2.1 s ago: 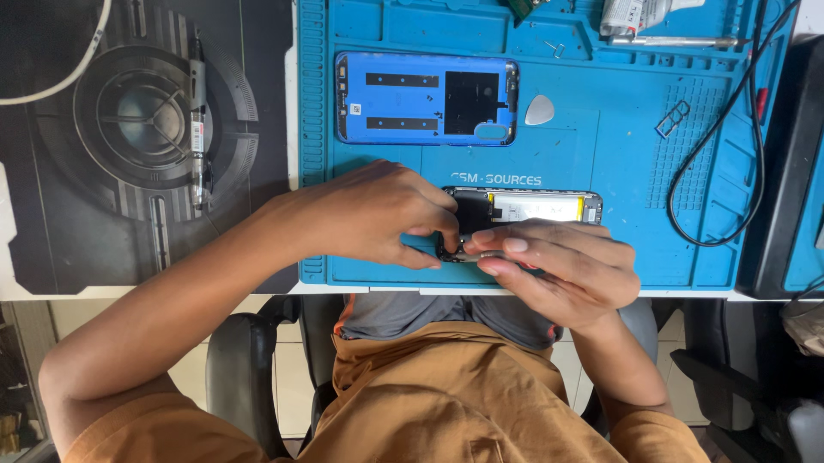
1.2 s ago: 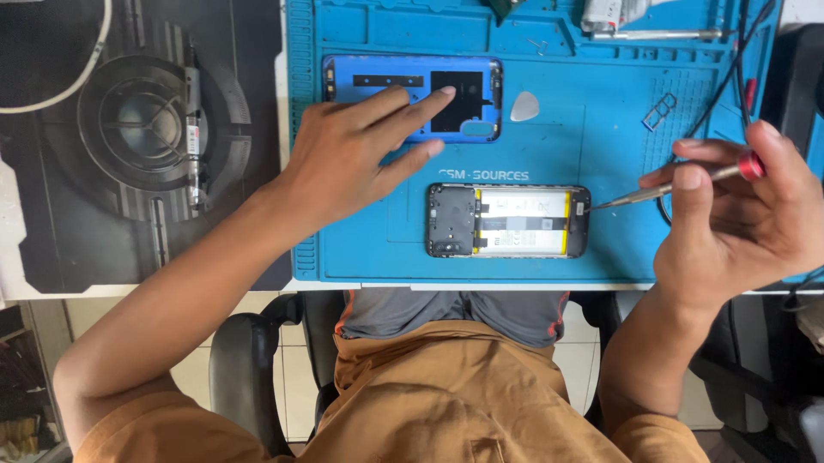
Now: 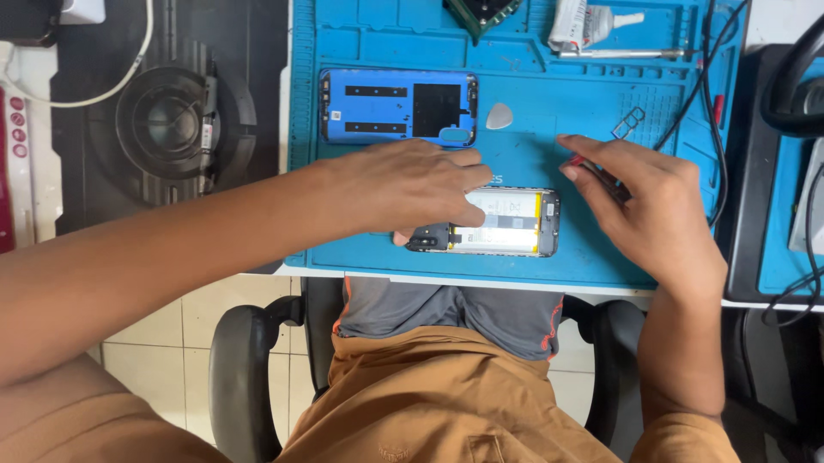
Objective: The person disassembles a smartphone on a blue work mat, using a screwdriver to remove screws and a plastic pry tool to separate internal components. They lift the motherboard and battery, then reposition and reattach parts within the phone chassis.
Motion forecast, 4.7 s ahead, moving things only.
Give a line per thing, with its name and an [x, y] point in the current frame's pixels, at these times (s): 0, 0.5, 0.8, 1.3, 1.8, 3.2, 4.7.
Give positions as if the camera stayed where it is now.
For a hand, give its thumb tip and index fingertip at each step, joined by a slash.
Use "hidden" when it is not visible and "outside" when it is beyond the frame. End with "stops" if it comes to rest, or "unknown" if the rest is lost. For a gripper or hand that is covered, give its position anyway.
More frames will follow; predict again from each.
opened smartphone chassis with battery: [482, 221] [480, 219] [486, 218] [480, 211] [471, 210] [465, 172] [468, 182]
silver screwdriver with red cap: [608, 181] [600, 177] [598, 179] [582, 167] hidden hidden hidden
black plastic motherboard cover: [430, 234] [428, 236] [409, 215] [375, 176] [384, 93] stops
left hand: [412, 224]/[455, 220] [400, 222]/[459, 222] [406, 226]/[449, 222] [349, 187]/[377, 155] [388, 118]/[367, 87] [415, 167]/[466, 179] [419, 161]/[471, 166]
right hand: [569, 168]/[567, 138] [565, 163]/[564, 133] [561, 167]/[558, 132] [565, 167]/[560, 132] [475, 219]/[465, 175] [458, 184]/[490, 142] [490, 147]/[496, 132]

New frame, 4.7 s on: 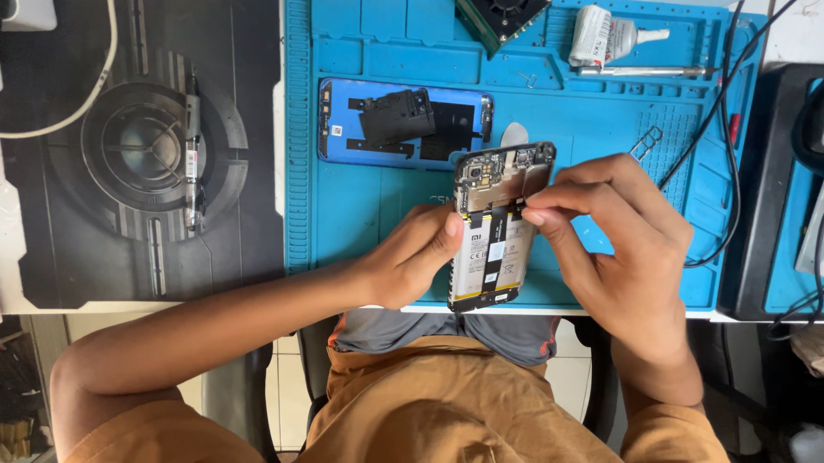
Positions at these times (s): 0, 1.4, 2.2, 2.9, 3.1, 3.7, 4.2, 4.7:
left hand: [458, 218]/[501, 212] [471, 242]/[499, 199] [471, 248]/[506, 202] [471, 240]/[503, 197] [471, 243]/[502, 195] [469, 241]/[499, 217] [495, 300]/[516, 207] [496, 322]/[518, 219]
right hand: [537, 211]/[548, 200] [515, 219]/[515, 199] [534, 243]/[537, 231] [502, 236]/[506, 199] [499, 236]/[511, 199] [496, 247]/[515, 219] [532, 290]/[527, 253] [528, 250]/[524, 224]

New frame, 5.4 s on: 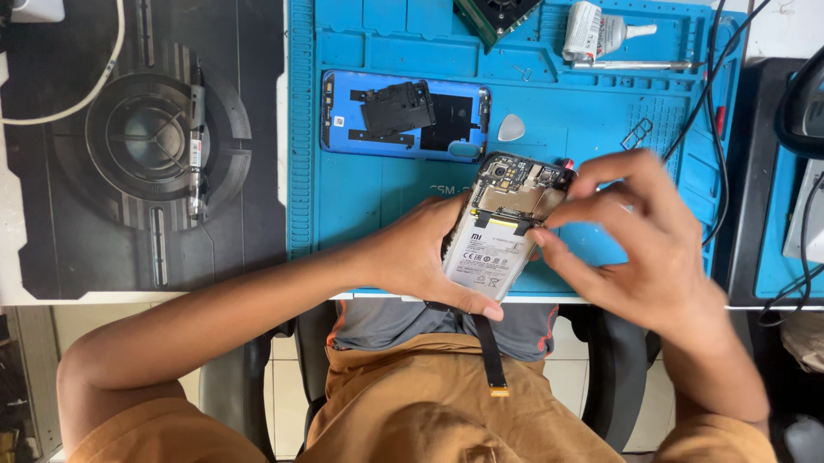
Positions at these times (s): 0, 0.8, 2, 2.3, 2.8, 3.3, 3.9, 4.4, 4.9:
left hand: [493, 318]/[521, 215] [490, 323]/[519, 212] [489, 320]/[513, 206] [490, 315]/[514, 199] [491, 314]/[517, 193] [491, 313]/[517, 187] [493, 308]/[515, 179] [494, 303]/[515, 185] [498, 307]/[519, 176]
right hand: [543, 230]/[555, 209] [557, 238]/[601, 163] [531, 255]/[517, 229] [529, 249]/[522, 222] [527, 243]/[523, 223] [539, 253]/[518, 219] [525, 230]/[527, 212] [536, 211]/[534, 205] [529, 232]/[528, 209]

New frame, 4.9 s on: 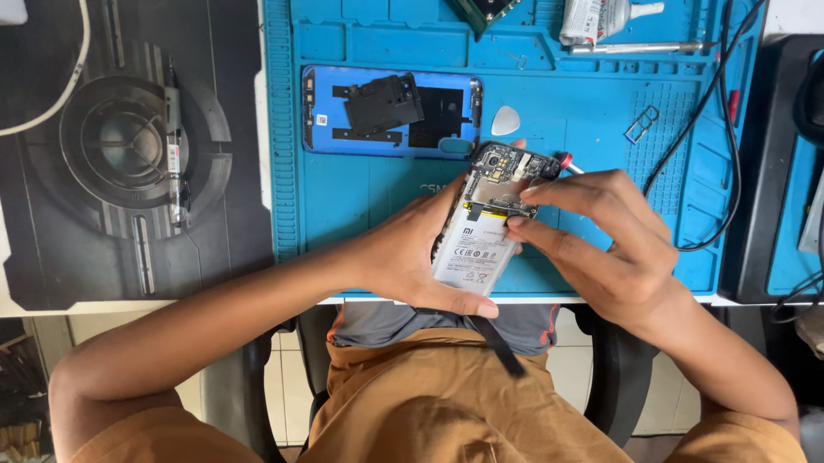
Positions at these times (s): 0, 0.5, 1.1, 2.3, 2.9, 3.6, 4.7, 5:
left hand: [489, 315]/[510, 177] [492, 319]/[506, 184] [490, 316]/[510, 187] [489, 312]/[504, 167] [495, 282]/[499, 154] [495, 284]/[497, 162] [493, 284]/[494, 157] [491, 289]/[495, 157]
right hand: [521, 237]/[518, 215] [527, 248]/[520, 220] [528, 251]/[523, 225] [526, 214]/[523, 214] [530, 209]/[520, 201] [509, 230]/[516, 218] [509, 227]/[512, 212] [534, 246]/[520, 214]

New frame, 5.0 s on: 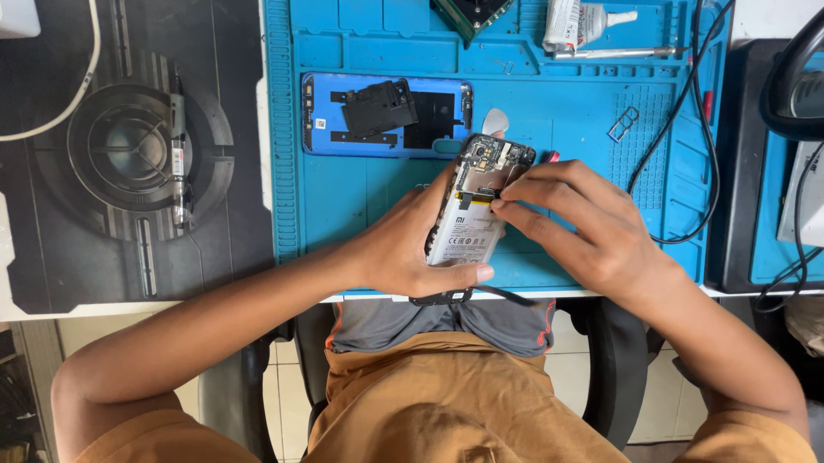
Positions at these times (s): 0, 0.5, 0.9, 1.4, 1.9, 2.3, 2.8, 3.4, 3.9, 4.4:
right hand: [523, 233]/[508, 201] [525, 224]/[505, 203] [530, 235]/[508, 208] [511, 230]/[501, 203] [502, 230]/[505, 206] [510, 229]/[506, 208] [503, 224]/[508, 211] [507, 213]/[502, 195] stops

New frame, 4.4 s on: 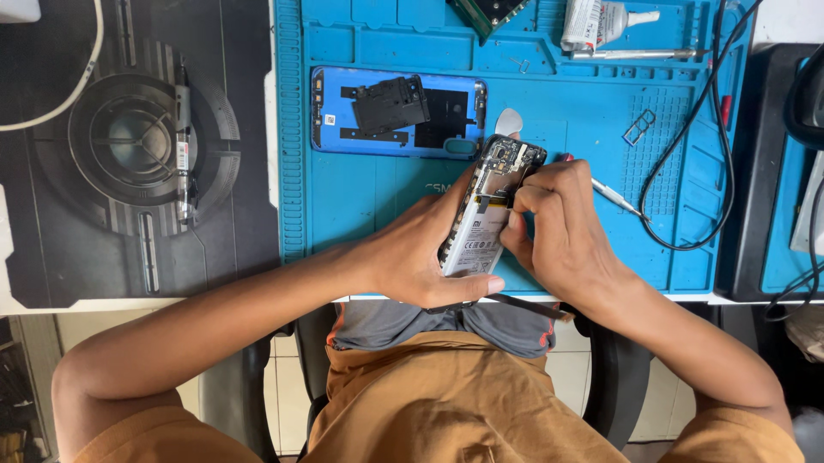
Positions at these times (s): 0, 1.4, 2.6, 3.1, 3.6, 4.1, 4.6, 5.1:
opened smartphone chassis with battery: [485, 220] [485, 228] [486, 229] [486, 232] [487, 231] [481, 235] [478, 244] [470, 240]
left hand: [494, 288]/[503, 159] [494, 288]/[500, 157] [490, 291]/[503, 155] [474, 283]/[505, 164] [478, 273]/[512, 179] [491, 281]/[513, 191] [481, 307]/[512, 179] [490, 258]/[510, 178]
right hand: [515, 213]/[522, 199] [513, 224]/[524, 213] [517, 208]/[531, 213] [534, 199]/[538, 201] [529, 214]/[536, 200] [525, 237]/[526, 221] [506, 253]/[533, 235] [524, 246]/[530, 237]

